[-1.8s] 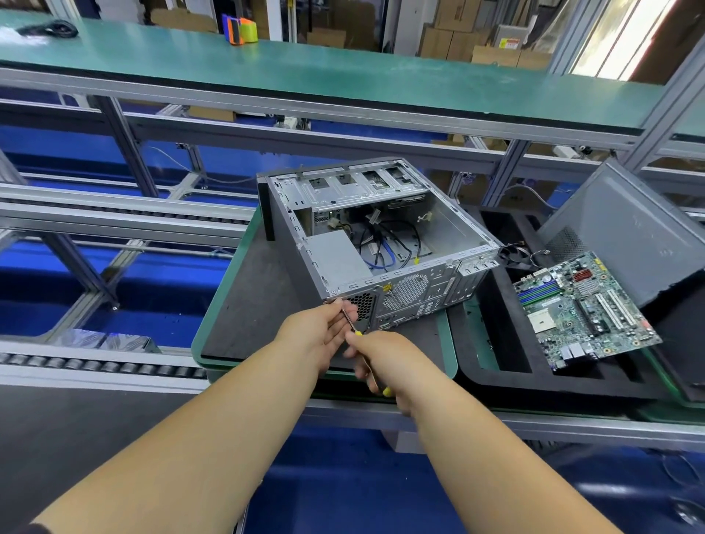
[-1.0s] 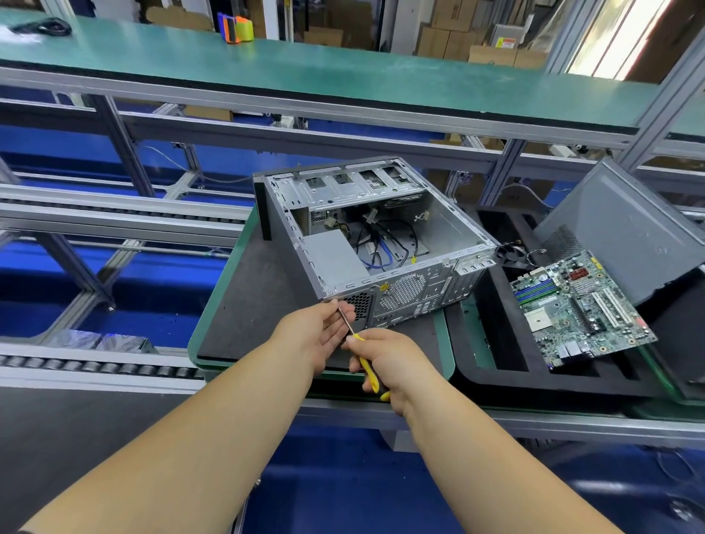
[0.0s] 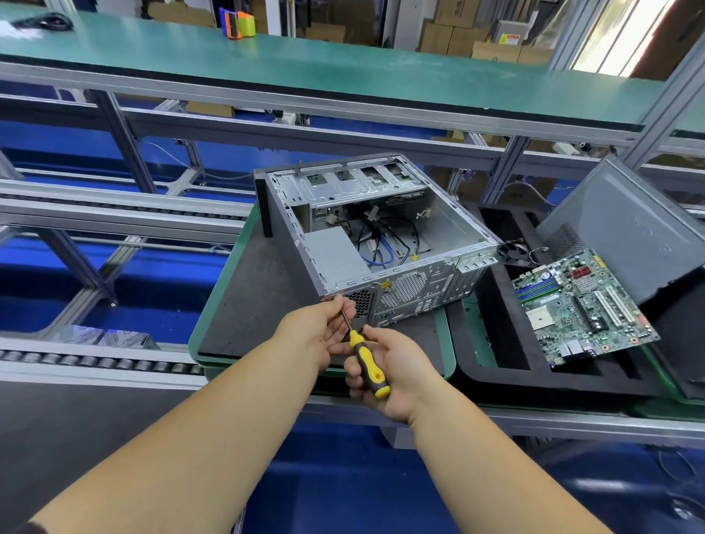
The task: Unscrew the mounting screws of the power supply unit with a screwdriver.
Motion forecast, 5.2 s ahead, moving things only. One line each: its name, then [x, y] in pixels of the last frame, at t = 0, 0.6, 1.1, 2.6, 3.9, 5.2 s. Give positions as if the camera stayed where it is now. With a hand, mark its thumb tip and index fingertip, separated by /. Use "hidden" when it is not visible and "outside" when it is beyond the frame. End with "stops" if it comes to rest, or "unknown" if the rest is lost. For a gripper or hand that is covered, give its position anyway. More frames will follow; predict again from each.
right hand: [359, 330]/[333, 350] [347, 335]/[342, 347] [346, 343]/[359, 346] [355, 339]/[348, 358] [354, 341]/[375, 342] [356, 346]/[352, 357]

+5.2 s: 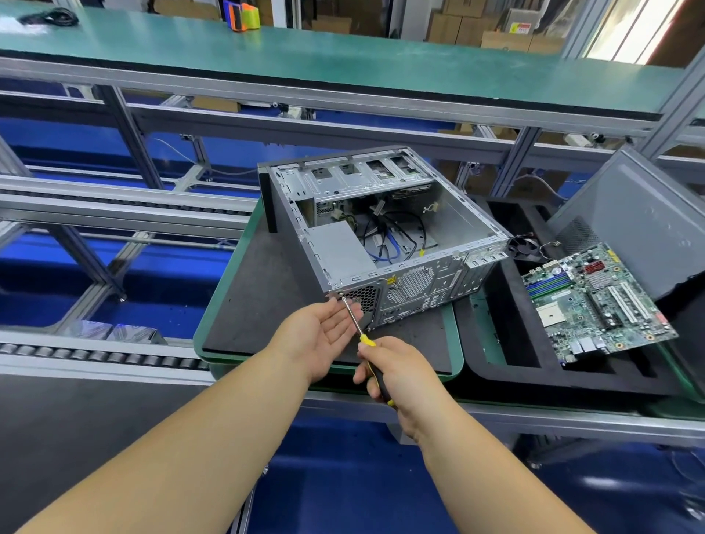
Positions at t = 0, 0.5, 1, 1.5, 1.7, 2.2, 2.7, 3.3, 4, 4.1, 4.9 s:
yellow and black screwdriver: [367, 345] [379, 329] [380, 335] [368, 345] [366, 344] [368, 342] [369, 342] [370, 340] [370, 349] [372, 344] [366, 346]
left hand: [338, 302]/[355, 303] [343, 293]/[350, 299] [343, 294]/[349, 297] [337, 309]/[353, 303] [335, 304]/[353, 299] [340, 300]/[352, 299] [340, 301]/[351, 298] [340, 301]/[351, 298] [361, 298]/[359, 310] [359, 298]/[359, 308] [345, 304]/[362, 301]
right hand: [361, 343]/[356, 353] [374, 332]/[367, 338] [374, 338]/[367, 345] [364, 345]/[357, 357] [362, 342]/[355, 356] [366, 341]/[359, 356] [366, 338]/[359, 354] [359, 338]/[358, 344] [358, 334]/[351, 346] [356, 334]/[357, 346] [363, 334]/[348, 346]

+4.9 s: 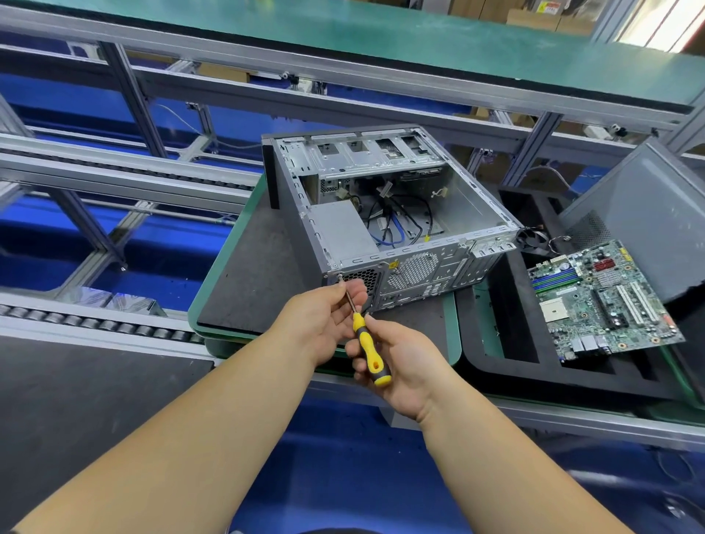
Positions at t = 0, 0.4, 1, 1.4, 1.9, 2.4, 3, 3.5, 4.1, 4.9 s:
yellow and black screwdriver: [362, 331] [367, 328] [368, 329] [402, 320] [496, 313] [541, 308] [528, 281] [435, 249] [452, 296] [360, 416]
open grey computer case: [387, 217] [387, 217] [387, 217] [387, 217] [387, 217] [387, 217] [387, 217] [392, 224] [403, 258] [402, 267]
left hand: [344, 286]/[361, 284] [340, 279]/[356, 280] [342, 281]/[354, 280] [366, 286]/[378, 289] [464, 308]/[472, 318] [473, 312]/[488, 318] [412, 282]/[416, 268] [333, 287]/[340, 251] [301, 336]/[339, 286] [309, 388]/[321, 376]
right hand: [360, 318]/[343, 330] [353, 321]/[355, 332] [357, 325]/[358, 336] [398, 316]/[391, 326] [466, 315]/[467, 310] [521, 305]/[523, 315] [513, 276]/[506, 272] [419, 254]/[415, 256] [433, 295]/[436, 293] [352, 420]/[349, 424]

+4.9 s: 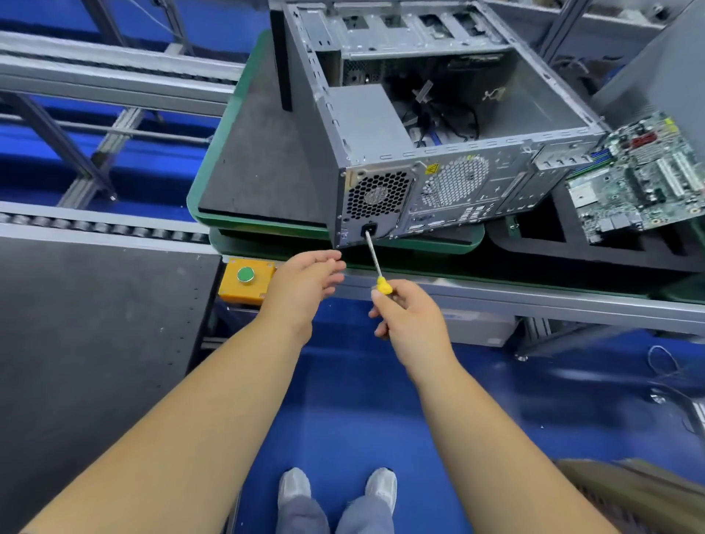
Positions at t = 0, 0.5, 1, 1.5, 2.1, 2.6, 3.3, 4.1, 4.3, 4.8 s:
yellow and black screwdriver: [383, 285] [367, 285] [369, 283] [362, 292] stops
left hand: [328, 263]/[339, 253] [337, 257]/[347, 246] [345, 249]/[347, 242] [353, 248]/[358, 249] [353, 243]/[359, 253] [361, 251]/[354, 262] [342, 241]/[363, 240] [341, 242]/[361, 241] [336, 245]/[357, 245] [336, 245]/[356, 245]
right hand: [375, 290]/[372, 293] [363, 282]/[352, 289] [362, 284]/[367, 298] [374, 271]/[342, 287] [362, 283]/[349, 295] [355, 282]/[353, 296] [356, 281]/[350, 294] [350, 286]/[350, 295] [362, 286]/[342, 301] [352, 286]/[355, 295]

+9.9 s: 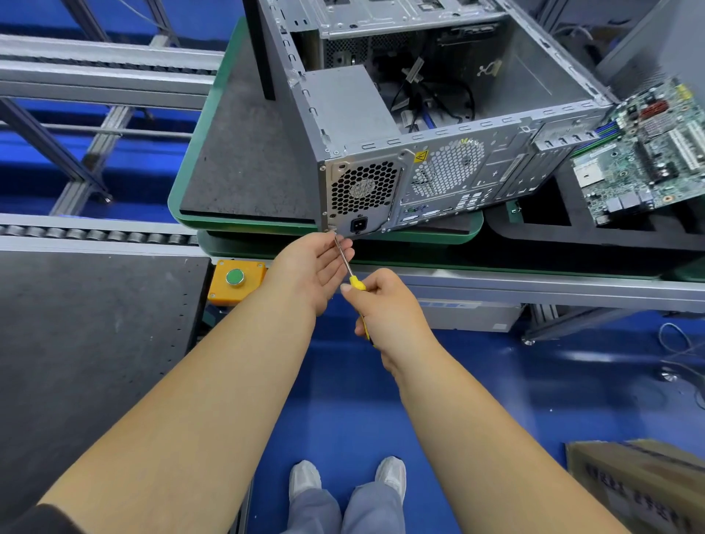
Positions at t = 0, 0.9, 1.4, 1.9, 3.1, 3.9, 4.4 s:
yellow and black screwdriver: [357, 284] [421, 267] [551, 228] [655, 197] [579, 214] [414, 274] [407, 279]
left hand: [334, 236]/[346, 239] [370, 244]/[382, 252] [498, 222]/[511, 234] [577, 194]/[579, 199] [494, 211]/[497, 210] [326, 237]/[342, 230] [380, 249]/[383, 244]
right hand: [346, 281]/[358, 292] [389, 263]/[391, 270] [507, 221]/[507, 225] [623, 202]/[622, 196] [558, 224]/[564, 233] [404, 278]/[403, 291] [401, 279]/[391, 285]

